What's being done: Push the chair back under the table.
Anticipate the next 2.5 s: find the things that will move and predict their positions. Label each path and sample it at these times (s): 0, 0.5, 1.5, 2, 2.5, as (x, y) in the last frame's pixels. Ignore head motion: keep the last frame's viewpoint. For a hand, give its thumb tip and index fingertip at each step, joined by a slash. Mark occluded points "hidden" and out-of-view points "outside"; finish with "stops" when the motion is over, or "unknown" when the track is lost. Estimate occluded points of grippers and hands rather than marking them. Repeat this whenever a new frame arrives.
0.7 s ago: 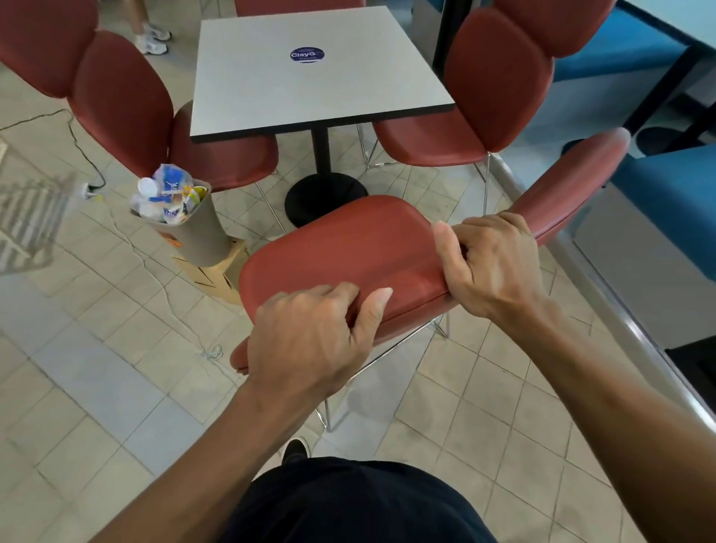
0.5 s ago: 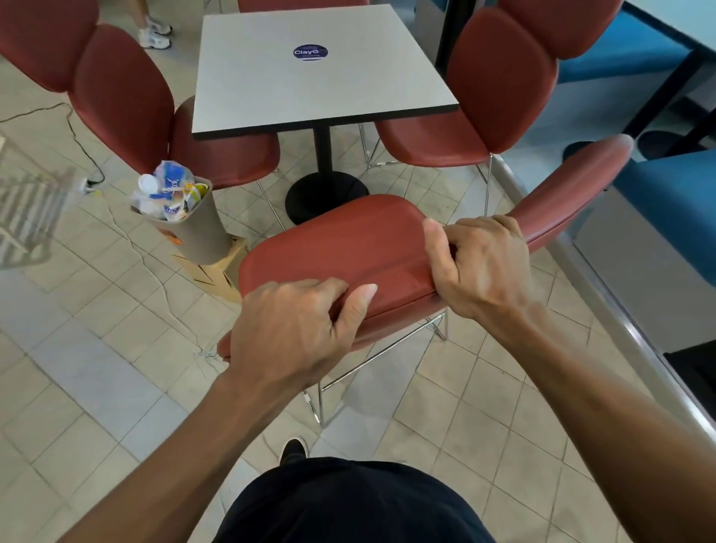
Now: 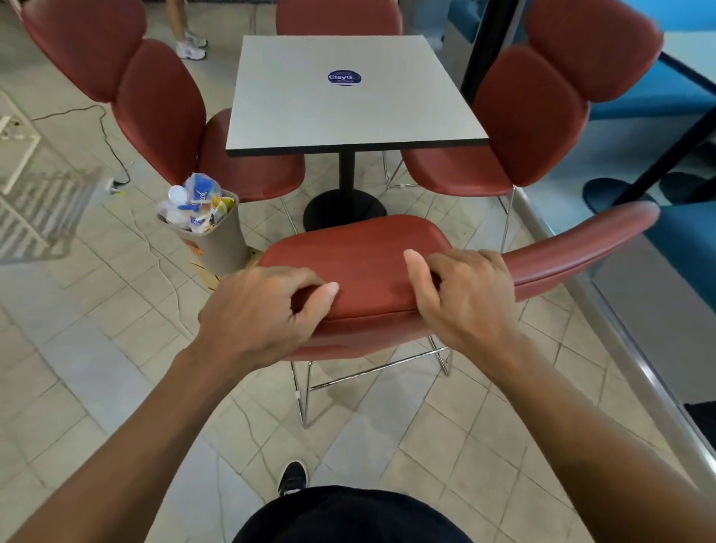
red padded chair with chrome legs: (375, 305) (398, 283) (362, 214) (345, 199) (351, 196)
left hand: (332, 276)/(327, 290) (371, 257)/(341, 296) (334, 186)/(308, 217) (334, 166)/(310, 197) (331, 156)/(310, 189)
right hand: (416, 248)/(441, 292) (448, 232)/(465, 274) (409, 187)/(420, 214) (406, 169)/(416, 196) (400, 162)/(409, 190)

